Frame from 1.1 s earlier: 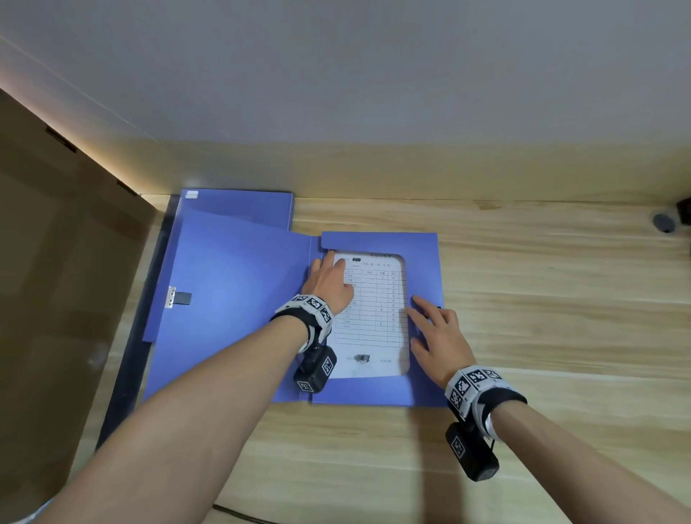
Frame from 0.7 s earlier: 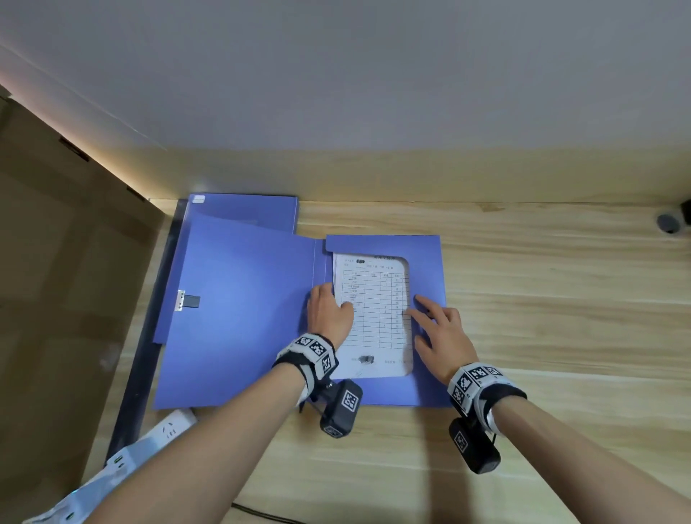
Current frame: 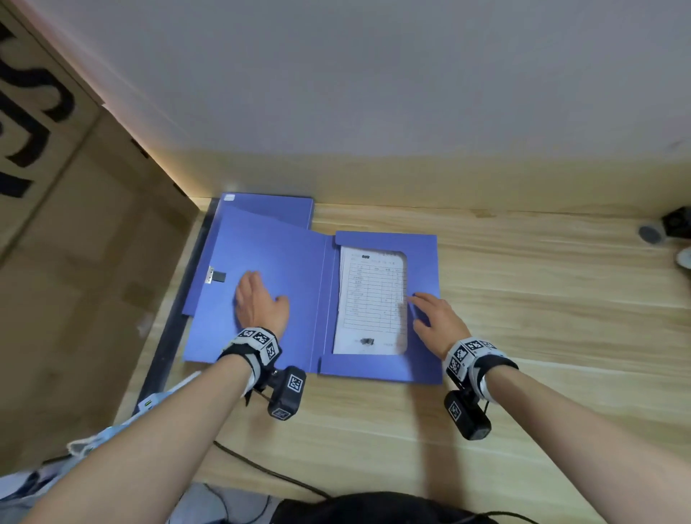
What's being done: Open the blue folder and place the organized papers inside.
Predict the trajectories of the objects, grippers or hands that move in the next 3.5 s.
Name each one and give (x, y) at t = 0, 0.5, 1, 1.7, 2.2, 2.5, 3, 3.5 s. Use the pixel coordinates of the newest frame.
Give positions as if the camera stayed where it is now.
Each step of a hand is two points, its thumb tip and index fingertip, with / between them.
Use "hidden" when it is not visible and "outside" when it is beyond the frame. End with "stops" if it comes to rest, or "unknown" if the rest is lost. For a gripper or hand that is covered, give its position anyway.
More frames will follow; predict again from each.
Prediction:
blue box folder: (329, 303) (334, 304) (382, 313) (390, 306) (391, 312) (346, 277) (246, 249) (247, 252)
left hand: (278, 298)/(254, 274) (237, 296)/(231, 287) (378, 304)/(368, 292) (355, 331)/(331, 313) (355, 328)/(340, 317) (310, 289)/(303, 283) (210, 263)/(199, 252) (210, 263)/(192, 251)
right hand: (418, 321)/(410, 297) (426, 347)/(419, 319) (425, 323)/(423, 306) (441, 329)/(445, 333) (430, 334)/(438, 334) (388, 298)/(391, 289) (286, 272)/(284, 255) (281, 272)/(282, 254)

